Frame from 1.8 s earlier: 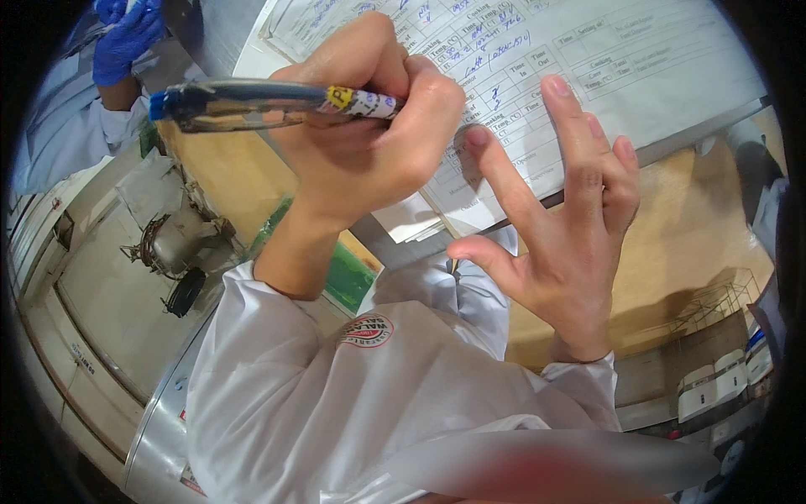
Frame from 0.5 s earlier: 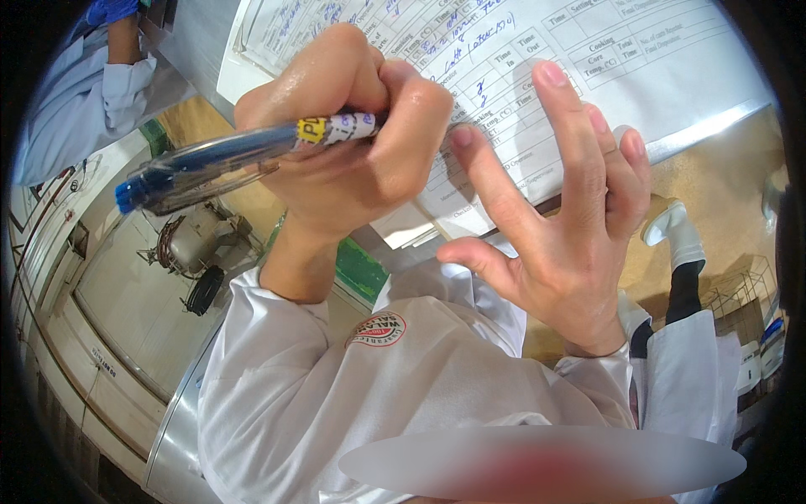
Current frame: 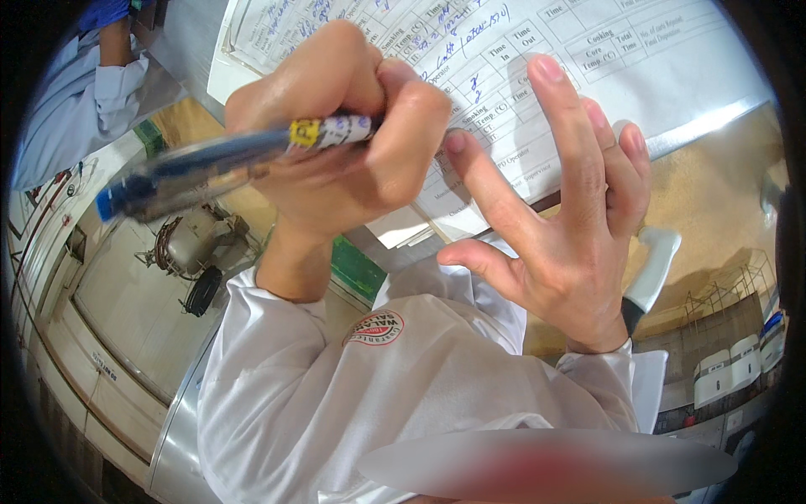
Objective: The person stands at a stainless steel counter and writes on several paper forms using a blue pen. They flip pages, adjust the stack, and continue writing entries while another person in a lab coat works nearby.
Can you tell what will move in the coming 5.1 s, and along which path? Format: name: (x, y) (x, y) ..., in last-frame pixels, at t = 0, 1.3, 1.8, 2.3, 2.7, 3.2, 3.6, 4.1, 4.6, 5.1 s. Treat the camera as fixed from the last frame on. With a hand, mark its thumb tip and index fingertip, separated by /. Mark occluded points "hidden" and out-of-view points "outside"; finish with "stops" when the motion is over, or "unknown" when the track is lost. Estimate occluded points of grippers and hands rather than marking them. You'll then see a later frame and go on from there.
blue ballpoint pen: (242, 154) (231, 162) (231, 172) (247, 167) (222, 171) (224, 168) (222, 170) (226, 175) (233, 195) (228, 193)
left hand: (393, 68)/(374, 117) (362, 68)/(329, 134) (374, 88)/(321, 149) (385, 75)/(340, 149) (354, 75)/(313, 151) (349, 84)/(324, 136) (362, 76)/(323, 145) (357, 78)/(320, 146) (362, 91)/(325, 160) (359, 96)/(328, 156)
right hand: (433, 255)/(470, 152) (423, 260)/(466, 144) (427, 279)/(475, 157) (430, 273)/(482, 161) (419, 275)/(456, 149) (410, 267)/(450, 144) (440, 258)/(432, 135) (436, 260)/(436, 139) (451, 270)/(441, 151) (404, 288)/(443, 158)

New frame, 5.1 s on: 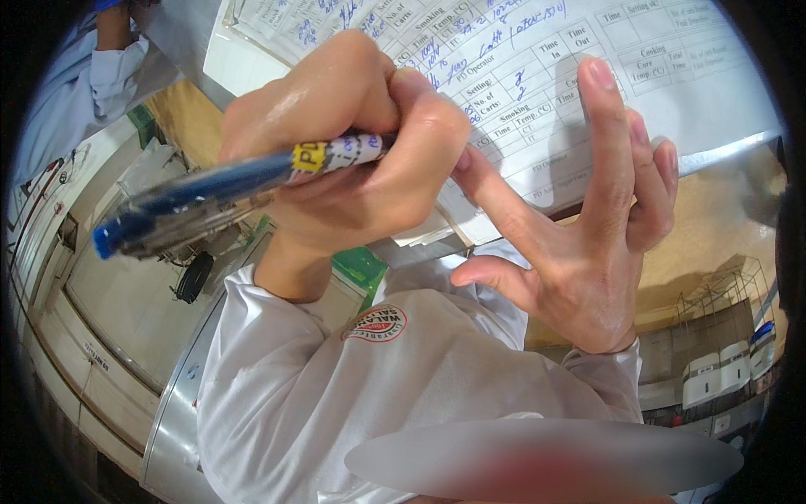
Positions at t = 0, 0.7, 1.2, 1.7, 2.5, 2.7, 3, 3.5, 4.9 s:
blue ballpoint pen: (246, 181) (264, 196) (276, 179) (239, 201) (155, 95) (217, 73) (275, 138) (563, 150) hidden
left hand: (405, 79)/(369, 144) (427, 70)/(369, 155) (415, 59)/(368, 141) (392, 65)/(351, 144) outside outside (358, 74)/(357, 39) unknown
right hand: (438, 289)/(478, 154) (480, 273)/(482, 145) (458, 268)/(487, 145) (473, 285)/(506, 164) (511, 186)/(562, 123) (757, 130)/(758, 118) unknown

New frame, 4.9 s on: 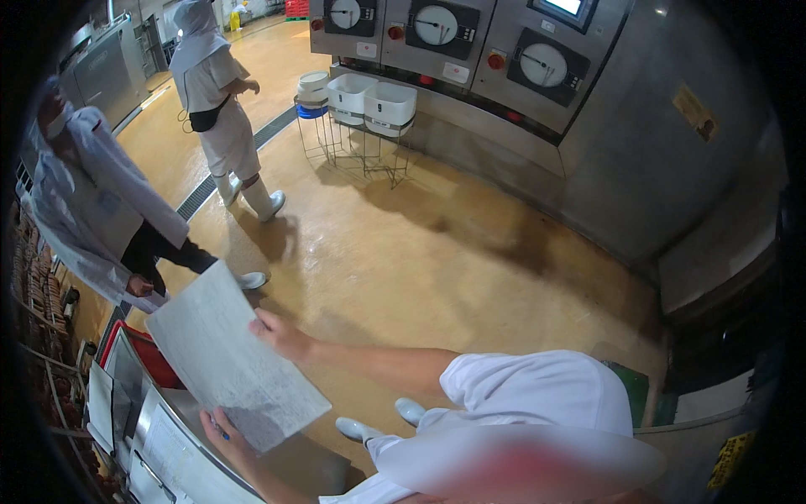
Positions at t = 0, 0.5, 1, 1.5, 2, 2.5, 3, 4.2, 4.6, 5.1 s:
blue ballpoint pen: (219, 430) outside (185, 488) (163, 412) (174, 414) (174, 416) (170, 420) hidden hidden (177, 410)
sheaf of handwritten forms: (237, 355) (189, 444) (168, 404) (166, 398) stops
left hand: (216, 412)/(204, 409) (189, 494)/(185, 487) (172, 466)/(175, 462) (155, 411)/(161, 421) (163, 415)/(168, 425) (164, 417)/(169, 426) (169, 414)/(172, 424) stops
right hand: (247, 330)/(247, 328) (201, 419)/(203, 413) (165, 385)/(164, 382) stops

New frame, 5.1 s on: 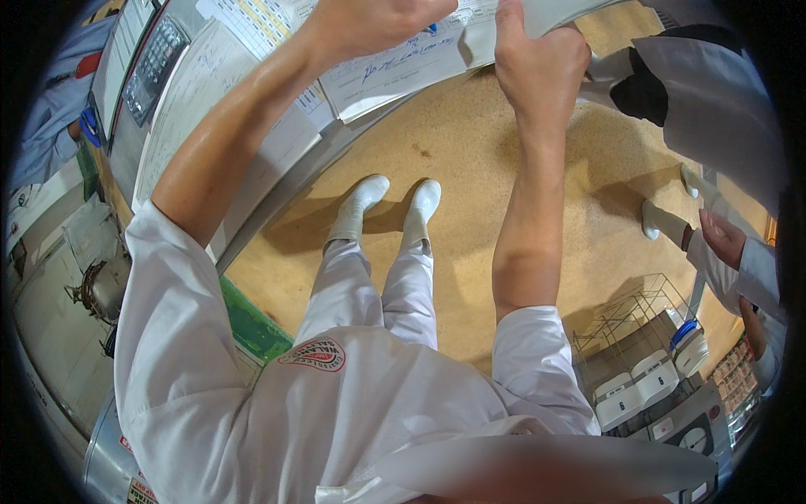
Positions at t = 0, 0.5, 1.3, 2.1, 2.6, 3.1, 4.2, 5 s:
blue ballpoint pen: (432, 26) (435, 21) hidden (446, 22) (451, 23) (455, 25) (463, 29) hidden
sheaf of handwritten forms: (479, 23) (481, 19) (477, 18) (488, 20) (492, 21) (497, 22) (505, 27) (479, 32)
left hand: outside/(400, 5) outside/(397, 1) outside outside outside outside outside outside
right hand: outside/(520, 19) outside/(518, 16) outside/(514, 16) (520, 2)/(525, 19) (526, 4)/(527, 16) (531, 5)/(529, 16) (536, 7)/(538, 25) (515, 14)/(520, 28)

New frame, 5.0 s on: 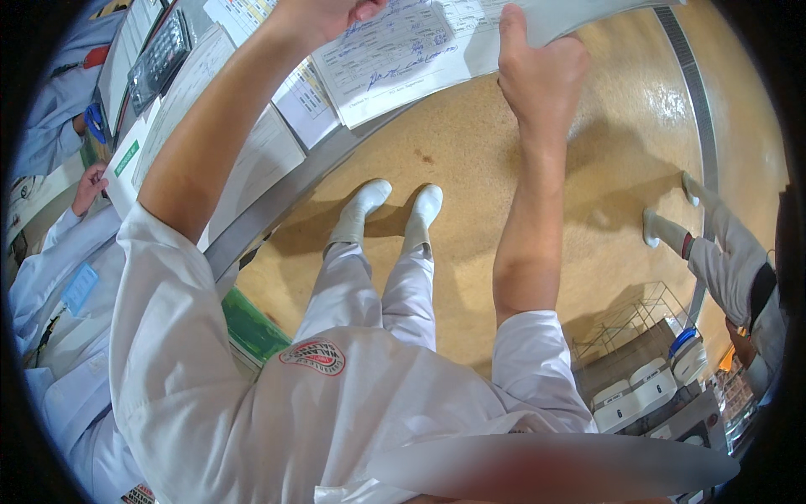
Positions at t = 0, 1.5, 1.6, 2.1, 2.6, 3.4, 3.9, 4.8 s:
blue ballpoint pen: hidden (440, 14) (442, 17) (447, 12) (453, 15) outside outside (195, 305)
sheaf of handwritten forms: (476, 28) (505, 18) (504, 21) (510, 21) (510, 24) (545, 21) outside hidden
left hand: outside outside outside outside outside outside outside (193, 274)/(172, 258)
right hand: (512, 9)/(518, 25) (530, 10)/(530, 17) (530, 10)/(530, 15) (534, 11)/(535, 16) (538, 14)/(537, 18) (566, 24)/(561, 19) (627, 73)/(607, 45) unknown

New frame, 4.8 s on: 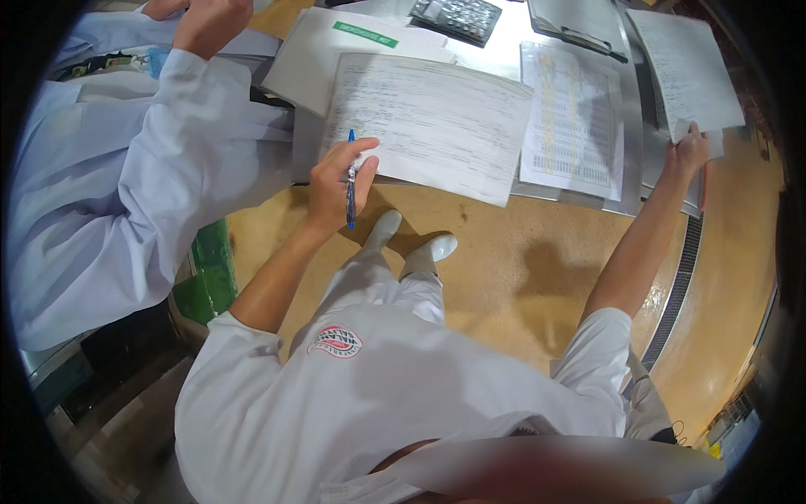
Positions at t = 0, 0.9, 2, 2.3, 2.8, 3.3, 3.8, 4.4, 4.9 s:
blue ballpoint pen: (351, 179) (293, 84) (384, 68) (344, 59) (304, 51) (301, 48) (304, 40) (295, 36) hidden
stack of partly filled log forms: (428, 126) (428, 126) (446, 108) (411, 90) (380, 76) stops
sheaf of handwritten forms: (689, 72) (687, 94) (664, 89) (664, 89) hidden hidden hidden hidden hidden
white folder with green label: (346, 60) (367, 65) (320, 95) stops
left hand: (377, 162)/(374, 139) (306, 70)/(293, 65) (393, 54)/(392, 57) (360, 42)/(362, 32) (333, 30)/(342, 23) (326, 23)/(345, 20) (356, 40)/(368, 47) (364, 41)/(363, 39) (386, 54)/(376, 54)
right hand: (687, 119)/(690, 112) (706, 136)/(698, 150) (540, 166)/(549, 178) (514, 146)/(523, 149) (486, 145)/(514, 148) (366, 143)/(381, 126) (365, 143)/(385, 122) (358, 148)/(387, 121) (352, 149)/(384, 119)

